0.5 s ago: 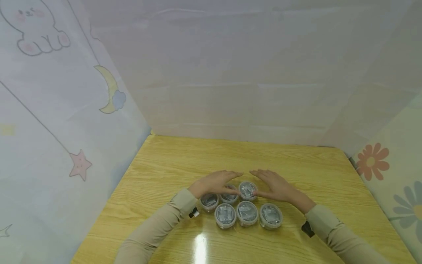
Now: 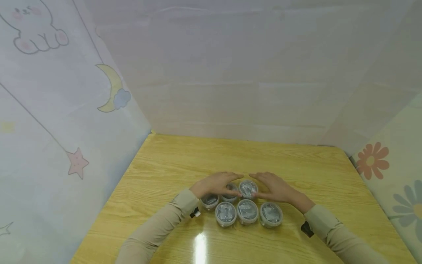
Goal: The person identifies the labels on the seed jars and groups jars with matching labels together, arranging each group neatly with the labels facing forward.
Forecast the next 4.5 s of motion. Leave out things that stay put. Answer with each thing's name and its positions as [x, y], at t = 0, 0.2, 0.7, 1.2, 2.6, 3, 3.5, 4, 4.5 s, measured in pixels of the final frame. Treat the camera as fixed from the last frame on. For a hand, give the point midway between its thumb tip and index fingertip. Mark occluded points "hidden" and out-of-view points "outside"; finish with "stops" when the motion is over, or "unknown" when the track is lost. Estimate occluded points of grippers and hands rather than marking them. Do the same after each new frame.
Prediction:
clear round seed jar with lid: [248, 190] [248, 190] [249, 190] [248, 190] [248, 183] [248, 182] [247, 179] [246, 176] [244, 173]
left hand: [247, 186] [247, 188] [248, 190] [248, 189] [248, 182] [247, 180] [248, 177] [246, 175] [245, 171]
right hand: [256, 186] [255, 188] [255, 189] [254, 189] [254, 183] [254, 180] [254, 178] [253, 174] [252, 171]

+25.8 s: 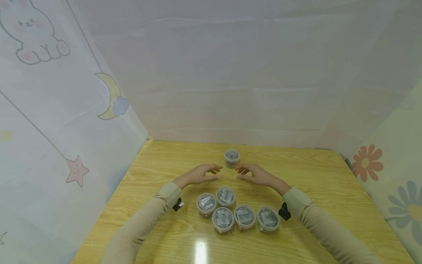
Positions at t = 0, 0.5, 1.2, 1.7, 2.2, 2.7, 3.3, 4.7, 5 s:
clear round seed jar with lid: [226, 197] [226, 197] [226, 197] [226, 197] [226, 197] [226, 197] [227, 196] [228, 191] [229, 187]
left hand: [225, 174] [226, 176] [228, 182] [228, 187] [228, 192] [229, 195] [230, 196] [232, 189] [233, 187]
right hand: [240, 174] [240, 177] [239, 183] [237, 188] [236, 191] [235, 195] [235, 196] [237, 190] [236, 188]

